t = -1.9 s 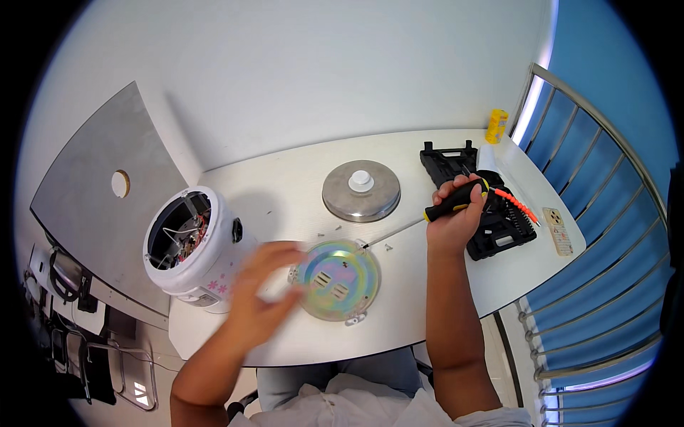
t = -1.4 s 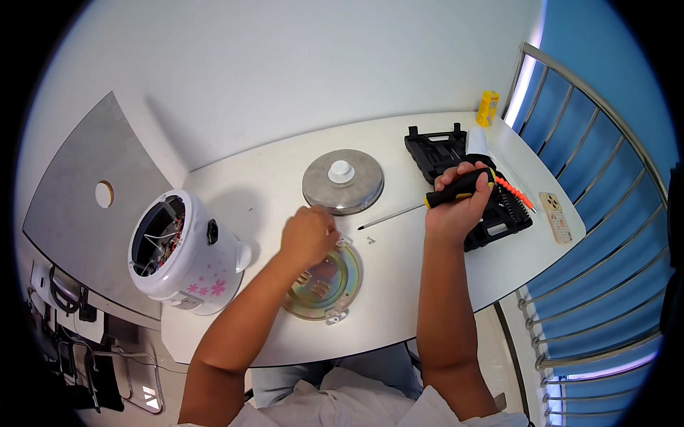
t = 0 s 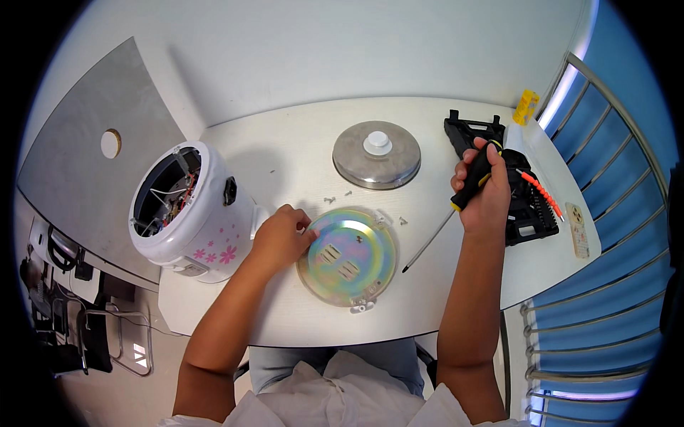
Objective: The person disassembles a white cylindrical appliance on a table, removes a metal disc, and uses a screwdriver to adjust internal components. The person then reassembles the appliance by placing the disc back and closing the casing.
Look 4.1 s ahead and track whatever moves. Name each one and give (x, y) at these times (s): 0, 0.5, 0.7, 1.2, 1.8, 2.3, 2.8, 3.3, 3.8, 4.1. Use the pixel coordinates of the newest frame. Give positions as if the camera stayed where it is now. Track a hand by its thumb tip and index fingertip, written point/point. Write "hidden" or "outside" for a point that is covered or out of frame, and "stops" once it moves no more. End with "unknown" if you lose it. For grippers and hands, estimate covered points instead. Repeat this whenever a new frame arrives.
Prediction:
black and yellow screwdriver: (465, 195) (478, 192) (475, 190) (467, 188) (461, 187) (453, 193) (268, 212) (301, 227) (314, 237) (318, 238)
iridescent metal disc: (347, 256) (338, 266) (333, 270) (336, 110) (386, 135) (408, 142) stops
white rice cooker body with pink flowers: (193, 212) (193, 212) (193, 212) (193, 212) (193, 212) (193, 212) (194, 213) (194, 178) (228, 187) (206, 189)
left hand: (314, 232)/(305, 230) (300, 230)/(302, 233) (294, 239)/(294, 242) (307, 94)/(309, 101) (350, 114)/(355, 127) (189, 291)/(164, 234) (143, 202)/(159, 189) (137, 195)/(155, 154) unknown
right hand: (492, 146)/(478, 144) (509, 150)/(492, 143) (505, 152)/(489, 145) (506, 171)/(497, 168) (500, 165)/(490, 162) (474, 148)/(457, 147) (262, 153)/(249, 176) (321, 175)/(306, 190) (339, 192)/(324, 203) (337, 194)/(326, 206)

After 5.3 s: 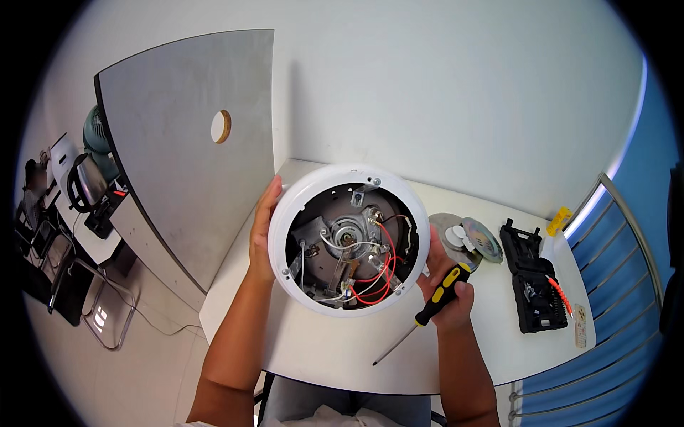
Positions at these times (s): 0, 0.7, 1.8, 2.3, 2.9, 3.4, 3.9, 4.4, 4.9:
black and yellow screwdriver: (431, 309) (430, 309) (427, 324) (430, 309) (426, 304) (417, 303) (424, 316) (431, 312) (426, 312)
white rice cooker body with pink flowers: (349, 240) (345, 238) (322, 247) (337, 243) (342, 234) (348, 235) (340, 235) (347, 233) (353, 242)
left hand: (252, 235)/(282, 183) (246, 224)/(280, 192) (253, 206)/(278, 198) (255, 217)/(281, 203) (260, 218)/(272, 197) (268, 213)/(290, 198) (278, 207)/(306, 202) (283, 206)/(310, 203) (269, 211)/(283, 187)
right hand: (462, 282)/(438, 287) (459, 286)/(435, 283) (455, 302)/(427, 305) (459, 278)/(435, 284) (450, 272)/(428, 282) (439, 271)/(421, 279) (451, 292)/(424, 289) (460, 288)/(438, 288) (458, 292)/(434, 287)

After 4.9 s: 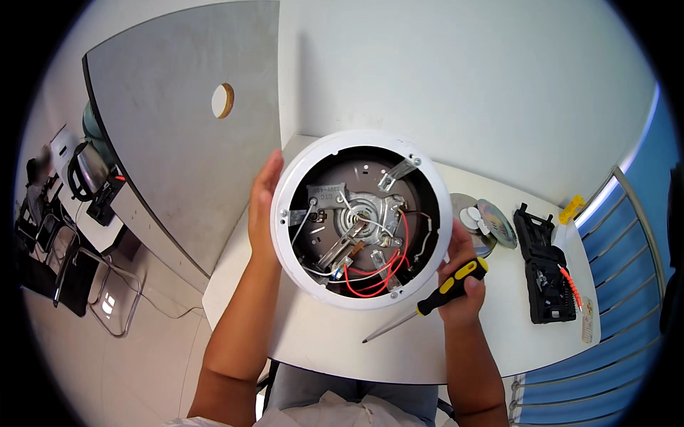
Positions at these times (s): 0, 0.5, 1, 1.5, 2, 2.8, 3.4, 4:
black and yellow screwdriver: (439, 298) (466, 284) (465, 299) (558, 278) (488, 112) (430, 95) (430, 91) (415, 90)
white rice cooker body with pink flowers: (361, 219) (383, 234) (373, 282) stops
small silver screw: (417, 161) (417, 161) (417, 161) (417, 161) (417, 161) (417, 161) (375, 205) (372, 198)
left hand: (270, 186)/(285, 161) (281, 235)/(298, 185) (279, 313)/(279, 263) (274, 207)/(299, 189) (342, 209)/(384, 201) stops
right hand: (475, 277)/(448, 270) (486, 273)/(467, 263) (480, 271)/(460, 268) (592, 236)/(576, 229) (535, 30)/(496, 27) (464, 10)/(431, 32) (458, 18)/(432, 35) (445, 4)/(422, 10)

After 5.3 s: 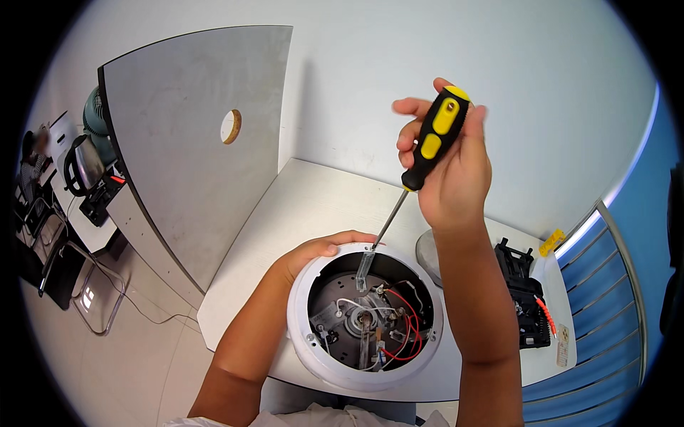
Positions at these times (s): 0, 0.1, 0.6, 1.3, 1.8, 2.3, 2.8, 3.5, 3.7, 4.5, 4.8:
black and yellow screwdriver: (424, 159) (420, 162) (423, 163) (424, 158) (424, 159) (443, 157) (436, 164) (419, 154) (423, 157) (421, 156) (429, 163)
right hand: (468, 104)/(433, 88) (439, 107)/(435, 97) (444, 111)/(440, 101) (468, 119)/(433, 97) (455, 123)/(426, 106) (490, 121)/(456, 98) (490, 121)/(445, 102) (462, 106)/(418, 95) (468, 113)/(429, 107) (459, 118)/(431, 115) (457, 119)/(439, 111)

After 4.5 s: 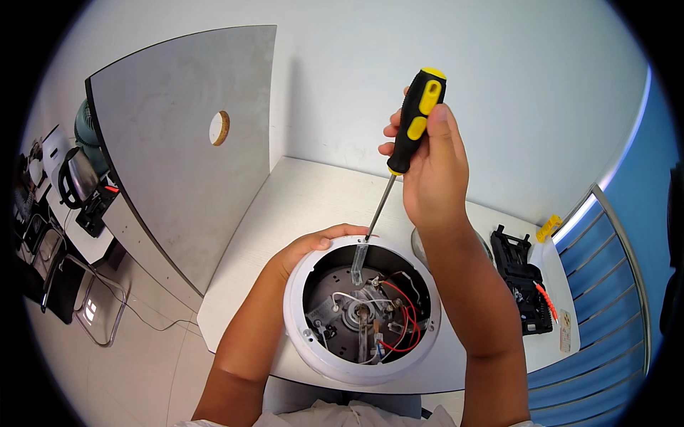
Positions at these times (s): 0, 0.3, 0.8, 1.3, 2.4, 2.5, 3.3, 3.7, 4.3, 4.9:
black and yellow screwdriver: (408, 144) (416, 151) (417, 149) (416, 144) (456, 151) (462, 151) (568, 232) (548, 279) (549, 267) (560, 253)
small silver screw: (367, 239) (366, 239) (366, 240) (366, 239) (361, 238) (361, 239) (304, 227) (278, 215) hidden hidden
left hand: (332, 242)/(371, 231) (332, 243)/(370, 232) (333, 243)/(370, 231) (334, 242)/(371, 231) (333, 241)/(360, 226) (332, 237)/(350, 226) (312, 234)/(306, 237) (279, 222)/(283, 217) (297, 245)/(304, 237) (297, 246)/(302, 234)
right hand: (444, 103)/(415, 103) (441, 104)/(424, 98) (454, 106)/(427, 98) (461, 107)/(422, 97) (518, 114)/(472, 99) (523, 116)/(478, 99) (614, 233)/(599, 197) (584, 275)/(576, 255) (588, 258)/(577, 238) (619, 241)/(601, 201)

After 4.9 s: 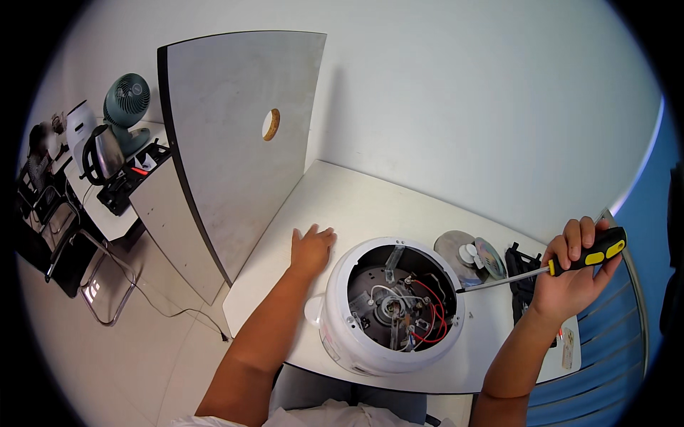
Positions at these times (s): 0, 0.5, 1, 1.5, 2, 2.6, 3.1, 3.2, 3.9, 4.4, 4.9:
black and yellow screwdriver: (569, 262) (560, 256) (551, 258) (541, 245) (538, 239) (530, 237) (536, 243) (534, 242) (537, 241) stops
left hand: (327, 246)/(332, 235) (317, 241)/(309, 225) (318, 246)/(310, 226) unknown
right hand: (618, 254)/(604, 219) (612, 241)/(593, 208) (599, 231)/(568, 204) (589, 220)/(552, 186) (579, 210)/(546, 176) (568, 203)/(543, 173) (584, 199)/(553, 170) (581, 198)/(551, 169) (585, 207)/(551, 189) (579, 209)/(547, 185) (585, 217)/(549, 193)

